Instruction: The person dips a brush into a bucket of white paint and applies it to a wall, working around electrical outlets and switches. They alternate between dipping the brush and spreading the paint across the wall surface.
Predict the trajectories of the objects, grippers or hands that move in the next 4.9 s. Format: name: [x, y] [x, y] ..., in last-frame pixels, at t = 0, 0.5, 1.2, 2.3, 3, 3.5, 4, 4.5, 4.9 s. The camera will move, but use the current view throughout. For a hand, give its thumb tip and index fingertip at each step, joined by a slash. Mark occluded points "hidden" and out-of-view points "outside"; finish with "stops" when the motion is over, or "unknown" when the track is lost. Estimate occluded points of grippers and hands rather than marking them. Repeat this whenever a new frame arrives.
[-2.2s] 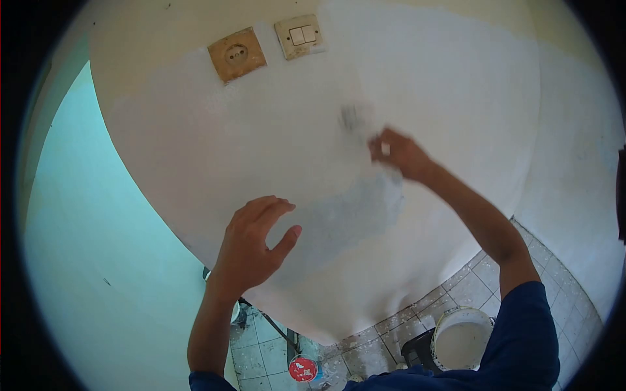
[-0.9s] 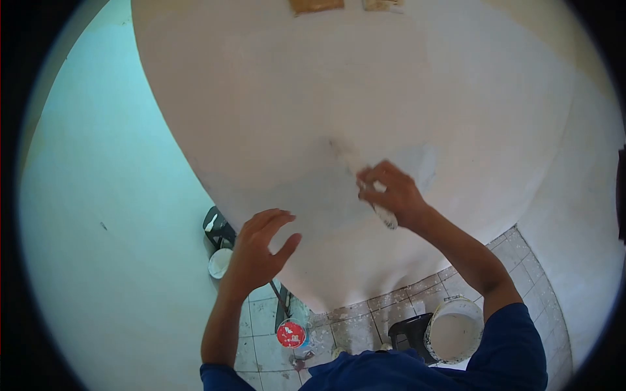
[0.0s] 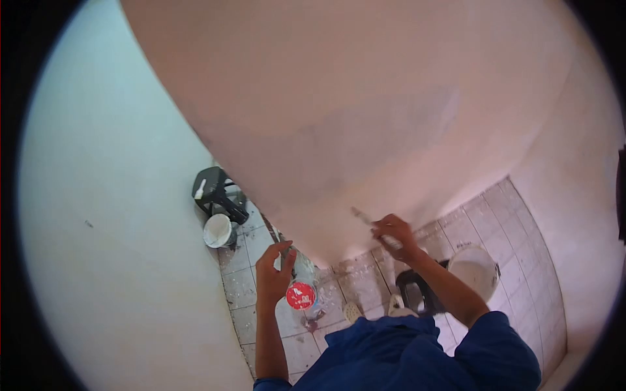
paint brush: [376, 228] [495, 287] [465, 281] [483, 282] [491, 278] [500, 272] [530, 236] [555, 80] hidden
left hand: [293, 253]/[290, 244] [439, 282]/[433, 270] [448, 287]/[441, 277] [465, 291]/[459, 283] [467, 291]/[459, 281] [477, 277]/[472, 271] [445, 250]/[434, 248] [456, 159]/[445, 140] [502, 54]/[490, 23]
right hand: [377, 237]/[376, 235] [498, 286]/[500, 287] [462, 281]/[462, 280] [481, 280]/[483, 280] [489, 278]/[492, 278] [501, 270]/[504, 270] [536, 242]/[534, 240] [563, 84]/[560, 80] unknown

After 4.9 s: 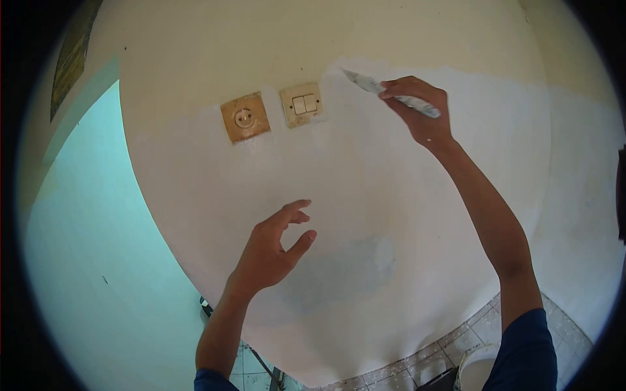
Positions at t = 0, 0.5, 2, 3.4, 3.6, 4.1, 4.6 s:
paint brush: [387, 92] [382, 140] [380, 153] [371, 180] [377, 140] [376, 140] [384, 173]
left hand: [314, 233]/[309, 205] [305, 220]/[297, 190] [301, 243]/[291, 213] [298, 255]/[289, 223] [296, 250]/[289, 219] [293, 255]/[285, 224] [287, 258]/[279, 229]
right hand: [388, 99]/[386, 93] [392, 148]/[383, 145] [390, 159]/[383, 160] [381, 195]/[377, 193] [388, 151]/[384, 148] [391, 150]/[377, 147] [396, 185]/[385, 183]

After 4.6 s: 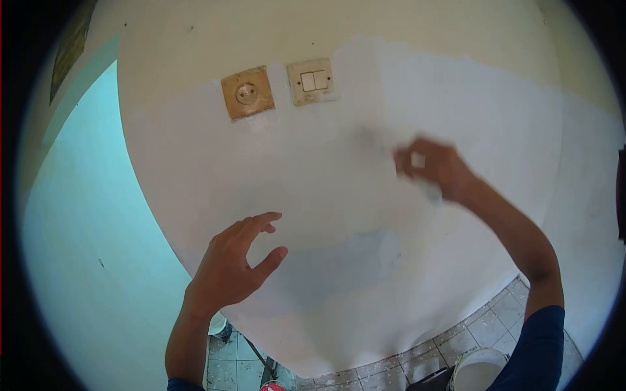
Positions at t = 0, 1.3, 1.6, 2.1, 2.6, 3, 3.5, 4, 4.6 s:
paint brush: [399, 161] [423, 220] [446, 254] [458, 253] [456, 256] [457, 257] [430, 154] [400, 220] [412, 252]
left hand: [285, 252]/[278, 218] [315, 270]/[313, 245] [357, 167]/[360, 138] [374, 161]/[379, 139] [369, 155]/[375, 135] [371, 153]/[376, 131] [359, 223]/[362, 209] [302, 271]/[300, 259] [294, 289]/[293, 279]
right hand: [411, 175]/[400, 173] [421, 224]/[424, 224] [451, 258]/[455, 258] [462, 256]/[467, 257] [460, 260]/[465, 261] [462, 260]/[467, 262] [433, 166]/[436, 164] [408, 233]/[399, 232] [415, 263]/[414, 262]

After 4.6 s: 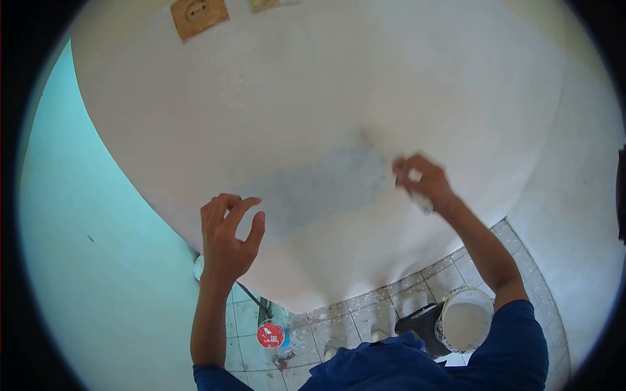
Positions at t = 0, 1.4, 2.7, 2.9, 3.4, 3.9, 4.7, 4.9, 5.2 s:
paint brush: [396, 171] [467, 323] [478, 324] [486, 312] [416, 212] [391, 183] [388, 172] [380, 234] [380, 173]
left hand: [259, 216]/[256, 204] [366, 320]/[367, 309] [438, 339]/[437, 329] [424, 319]/[419, 310] [356, 261]/[352, 251] [324, 238]/[325, 226] [317, 240]/[317, 232] stops
right hand: [400, 184]/[399, 183] [470, 325]/[476, 325] [481, 322]/[482, 321] [490, 314]/[488, 312] [424, 212]/[427, 214] [398, 183]/[399, 189] [390, 169]/[395, 175] [382, 232]/[387, 235] [384, 172]/[390, 176]

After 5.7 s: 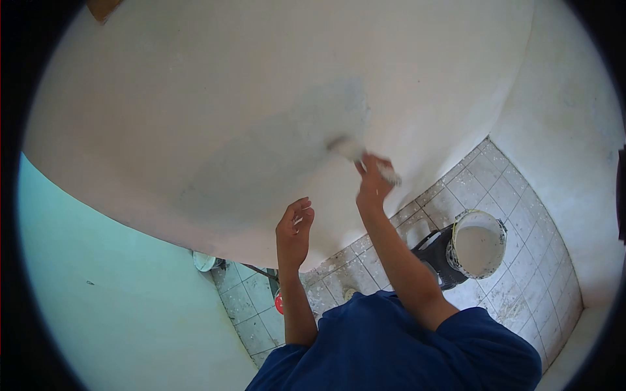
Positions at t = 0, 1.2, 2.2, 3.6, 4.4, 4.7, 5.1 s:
paint brush: [363, 158] [332, 168] [334, 222] [228, 211] [173, 237] [284, 255] [430, 238]
left hand: [311, 212]/[308, 201] [284, 220]/[282, 211] [259, 236]/[257, 226] [227, 259]/[226, 252] [214, 273]/[213, 267] [206, 281]/[206, 274] [296, 262]/[295, 256]
right hand: [368, 155]/[371, 158] [337, 165]/[344, 167] [332, 212]/[337, 213] [230, 205]/[239, 209] [174, 238]/[174, 241] [296, 260]/[288, 261] [424, 236]/[427, 235]

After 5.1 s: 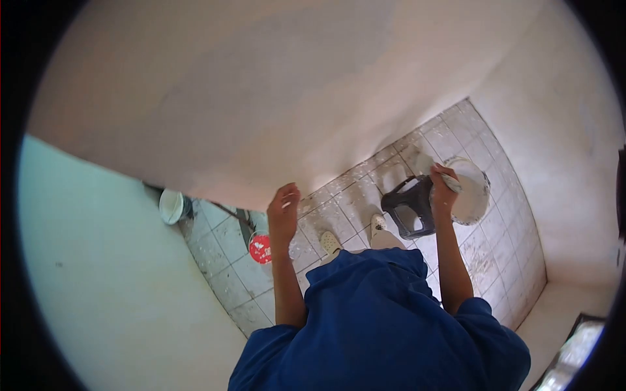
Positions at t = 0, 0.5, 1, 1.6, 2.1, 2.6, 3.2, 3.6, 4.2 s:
paint brush: [438, 173] [491, 204] [469, 189] [465, 195] [479, 173] [390, 100] [410, 81] [368, 144] [357, 154]
left hand: [298, 193]/[295, 186] [441, 194]/[431, 184] [453, 217]/[447, 199] [447, 220]/[441, 204] [393, 188]/[380, 180] [348, 154]/[340, 143] [346, 154]/[340, 144] [330, 165]/[323, 153] [323, 163]/[317, 151]
right hand: [433, 171]/[435, 170] [494, 202]/[494, 200] [466, 189]/[467, 188] [466, 192]/[463, 197] [487, 177]/[481, 173] [394, 99]/[393, 98] [415, 82]/[414, 81] [370, 140]/[370, 141] [356, 147]/[358, 147]

